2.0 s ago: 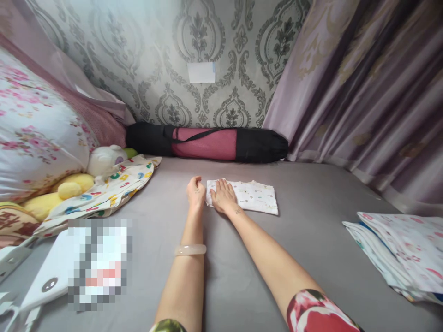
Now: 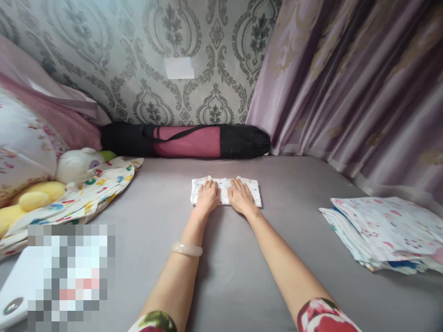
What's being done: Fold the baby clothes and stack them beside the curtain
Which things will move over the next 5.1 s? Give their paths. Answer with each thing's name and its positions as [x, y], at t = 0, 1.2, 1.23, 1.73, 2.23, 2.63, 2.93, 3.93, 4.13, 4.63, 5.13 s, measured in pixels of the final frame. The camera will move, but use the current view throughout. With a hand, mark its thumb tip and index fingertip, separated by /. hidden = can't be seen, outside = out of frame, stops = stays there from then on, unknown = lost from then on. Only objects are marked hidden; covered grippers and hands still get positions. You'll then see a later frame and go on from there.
white baby garment with small print: [226, 192] [226, 192] [226, 192] [226, 192] [226, 192] [229, 191] [238, 192] [235, 226] stops
left hand: [218, 190]/[218, 187] [210, 188]/[208, 181] [210, 188]/[207, 181] [211, 183]/[208, 178] [208, 184]/[206, 180] [204, 182]/[200, 183] [204, 185]/[204, 186] [228, 222]/[229, 208] [229, 222]/[228, 209] [225, 223]/[217, 208] [222, 221]/[219, 208]
right hand: [229, 190]/[232, 181] [247, 188]/[250, 181] [247, 188]/[250, 181] [247, 183]/[248, 180] [249, 186]/[248, 182] [256, 184]/[254, 183] [268, 187]/[264, 182] [234, 223]/[231, 207] [234, 224]/[231, 208] [238, 221]/[239, 207] [240, 222]/[239, 208]

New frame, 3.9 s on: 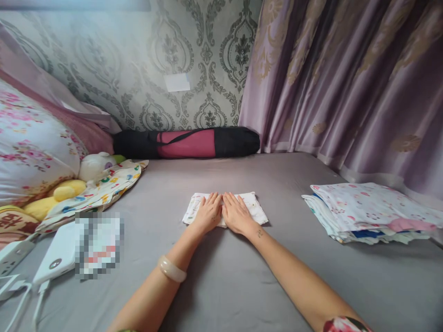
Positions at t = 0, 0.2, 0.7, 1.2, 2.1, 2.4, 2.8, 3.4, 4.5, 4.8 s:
left hand: [220, 207]/[221, 196] [221, 207]/[221, 198] [218, 208]/[212, 197] [215, 206]/[213, 197] [209, 203]/[206, 194] [207, 204]/[204, 195] [211, 204]/[211, 195] [209, 202]/[212, 197] [189, 195]/[195, 189] [187, 195]/[192, 188]
right hand: [224, 207]/[223, 195] [224, 208]/[223, 196] [228, 206]/[231, 195] [230, 206]/[231, 196] [242, 201]/[243, 191] [246, 202]/[247, 192] [241, 200]/[242, 190] [231, 203]/[232, 193] [211, 207]/[215, 196] [203, 205]/[209, 194]

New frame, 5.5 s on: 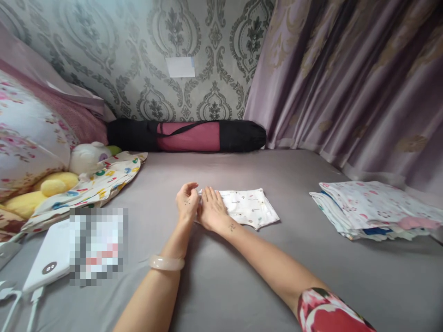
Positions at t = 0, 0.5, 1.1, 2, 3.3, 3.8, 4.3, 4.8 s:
left hand: [194, 191]/[197, 185] [192, 191]/[196, 185] [189, 190]/[192, 184] [199, 193]/[203, 187] [225, 204]/[223, 194] [221, 202]/[219, 194] [215, 198]/[208, 188] [211, 197]/[200, 189]
right hand: [198, 205]/[204, 190] [196, 206]/[200, 192] [195, 206]/[199, 192] [217, 203]/[220, 192] [238, 199]/[245, 190] [245, 195]/[252, 187] [251, 193]/[258, 185] [254, 195]/[261, 186]

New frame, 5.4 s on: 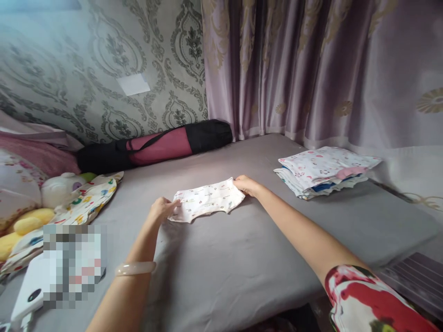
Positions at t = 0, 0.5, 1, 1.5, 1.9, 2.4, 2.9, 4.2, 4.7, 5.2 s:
white baby garment with small print: [206, 199] [206, 201] [259, 170] [356, 145] [347, 150] [337, 156] [331, 160] [299, 160] stops
right hand: [231, 186]/[231, 189] [232, 193]/[233, 190] [284, 159]/[286, 163] unknown

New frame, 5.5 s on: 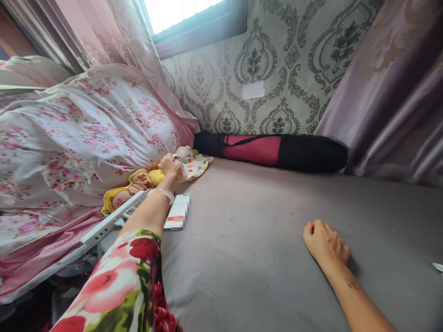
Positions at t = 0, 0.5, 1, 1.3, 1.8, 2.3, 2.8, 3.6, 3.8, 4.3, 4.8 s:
baby shirt with colorful letters: [192, 168] [216, 174] [243, 186] [258, 194] [262, 197] [314, 234] [310, 234] [321, 240] [322, 241] [316, 241] [307, 230]
left hand: [177, 159]/[176, 160] [240, 174]/[244, 171] [288, 200]/[285, 206] [311, 209]/[304, 216] [299, 210]/[305, 206] [298, 197]/[298, 193] [301, 194]/[283, 201] [292, 208]/[313, 198] [299, 208]/[317, 211] [318, 214]/[323, 211] [288, 189]/[282, 205]
right hand: [311, 225]/[314, 232] [311, 225]/[312, 231] [313, 224]/[311, 228] [307, 220]/[301, 202] [301, 218]/[290, 214] [350, 210]/[338, 209] [334, 216]/[337, 213] [357, 219]/[343, 214] [362, 221]/[350, 217] [330, 217]/[322, 212] [339, 210]/[334, 213]

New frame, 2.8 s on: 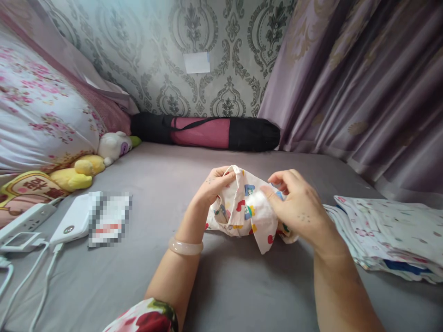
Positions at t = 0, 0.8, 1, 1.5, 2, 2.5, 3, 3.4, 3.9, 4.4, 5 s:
baby shirt with colorful letters: [249, 207] [259, 209] [260, 209] [255, 211] [248, 204] [257, 201] [254, 191] [237, 145] [229, 136] [242, 127] [244, 133]
left hand: [242, 173]/[228, 182] [237, 187]/[253, 174] [242, 185]/[255, 185] [255, 188]/[259, 185] [231, 169]/[228, 186] [231, 191]/[228, 191] [217, 158]/[215, 159] [172, 81]/[177, 90] [184, 67]/[183, 75] [194, 70]/[197, 79] [186, 62]/[194, 66]
right hand: [265, 188]/[268, 184] [281, 187]/[273, 184] [284, 188]/[277, 186] [263, 189]/[259, 186] [270, 181]/[268, 184] [286, 172]/[284, 176] [284, 175]/[280, 173] [332, 81]/[326, 90] [334, 26]/[322, 51] [316, 60]/[312, 73] [331, 50]/[320, 56]

